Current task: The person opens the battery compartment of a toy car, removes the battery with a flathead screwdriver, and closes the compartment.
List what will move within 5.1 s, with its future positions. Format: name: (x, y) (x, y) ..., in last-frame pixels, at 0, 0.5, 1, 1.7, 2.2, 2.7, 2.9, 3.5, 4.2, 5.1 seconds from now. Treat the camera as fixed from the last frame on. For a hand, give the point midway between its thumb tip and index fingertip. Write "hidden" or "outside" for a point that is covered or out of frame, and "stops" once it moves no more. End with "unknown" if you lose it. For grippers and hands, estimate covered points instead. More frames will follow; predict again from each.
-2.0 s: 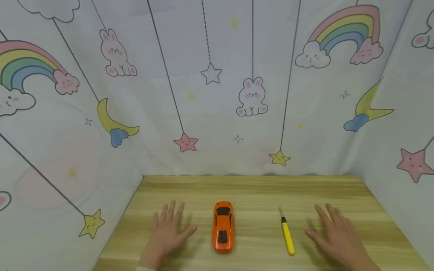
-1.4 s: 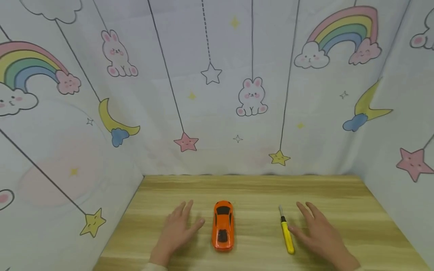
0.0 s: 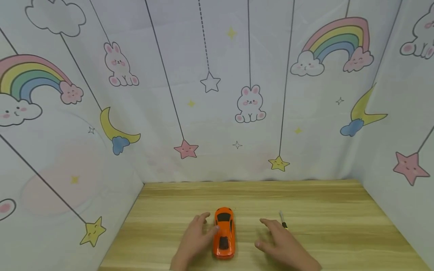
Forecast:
orange toy car: (224, 233) (224, 233) (224, 233) (225, 233) (225, 233) (225, 233) (226, 234) (227, 231) (229, 230) (237, 233)
left hand: (211, 218) (214, 218) (217, 219) (218, 223) (219, 224) (219, 224) (220, 225) (220, 224) (219, 225) (220, 228)
right hand: (253, 229) (242, 233) (235, 235) (227, 235) (223, 237) (221, 238) (221, 236) (221, 238) (227, 236) (239, 235)

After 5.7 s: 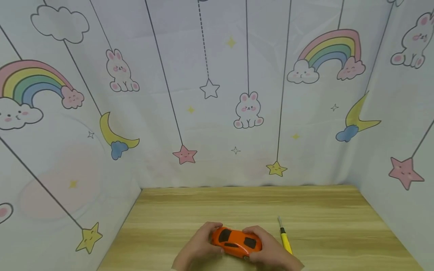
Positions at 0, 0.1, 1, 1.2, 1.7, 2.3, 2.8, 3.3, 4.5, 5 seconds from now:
orange toy car: (237, 242) (236, 242) (236, 239) (234, 238) (233, 231) (236, 233) stops
left hand: (220, 236) (220, 237) (221, 233) (221, 230) (219, 227) (220, 226) (219, 226) (219, 226) (217, 221) (219, 222)
right hand: (239, 241) (240, 241) (245, 233) (244, 232) (244, 226) (247, 222) (244, 226) (243, 229) (248, 230) (247, 233)

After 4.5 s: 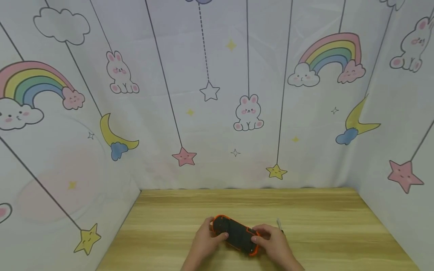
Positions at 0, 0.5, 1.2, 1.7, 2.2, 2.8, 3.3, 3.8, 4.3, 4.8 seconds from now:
left hand: (217, 223) (218, 224) (221, 221) (223, 222) (231, 228) (232, 234) stops
right hand: (247, 232) (246, 235) (240, 233) (241, 234) (242, 234) (241, 236) (240, 231) (237, 230) (237, 230) (238, 226)

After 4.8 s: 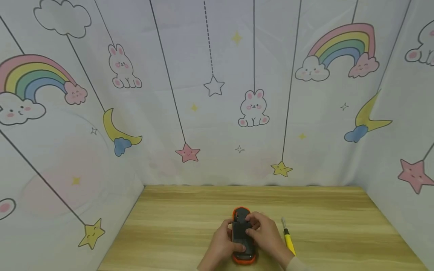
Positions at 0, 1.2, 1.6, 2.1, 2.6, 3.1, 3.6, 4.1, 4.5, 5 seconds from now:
black battery cover: (241, 230) (260, 222) (265, 225) (264, 232) stops
yellow-handled flathead screwdriver: (289, 242) (289, 242) (289, 242) (289, 242) (289, 242) (289, 242) (289, 242) (289, 242) (291, 255) (287, 252)
right hand: (242, 223) (262, 214) (265, 217) (264, 222) (263, 226) (263, 225) (266, 223) (278, 229) (281, 237) (284, 243)

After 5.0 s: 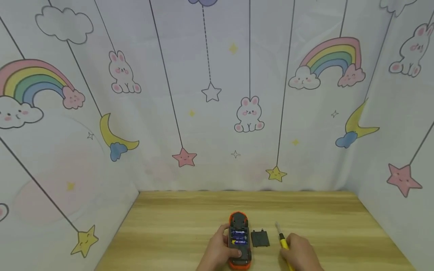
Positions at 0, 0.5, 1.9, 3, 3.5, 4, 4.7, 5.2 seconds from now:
yellow-handled flathead screwdriver: (284, 244) (279, 233) (266, 229) (247, 213) (261, 223) (266, 229) (263, 228) (251, 224)
right hand: (280, 247) (275, 233) (265, 228) (251, 223) (263, 223) (265, 232) (264, 230) (255, 226)

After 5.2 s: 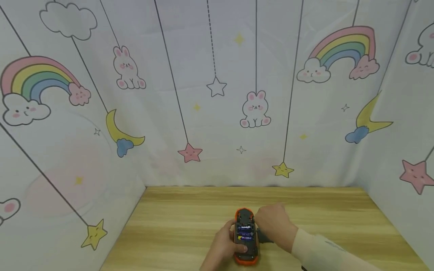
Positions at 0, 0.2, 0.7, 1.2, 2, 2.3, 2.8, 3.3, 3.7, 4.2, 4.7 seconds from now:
yellow-handled flathead screwdriver: (258, 224) (276, 212) (272, 227) (276, 235) (277, 234) (274, 232) (261, 230) (267, 230) (272, 231) (276, 237) (279, 236)
right hand: (261, 223) (260, 223) (270, 226) (272, 234) (273, 234) (272, 232) (265, 225) (261, 225) (270, 230) (273, 238) (275, 235)

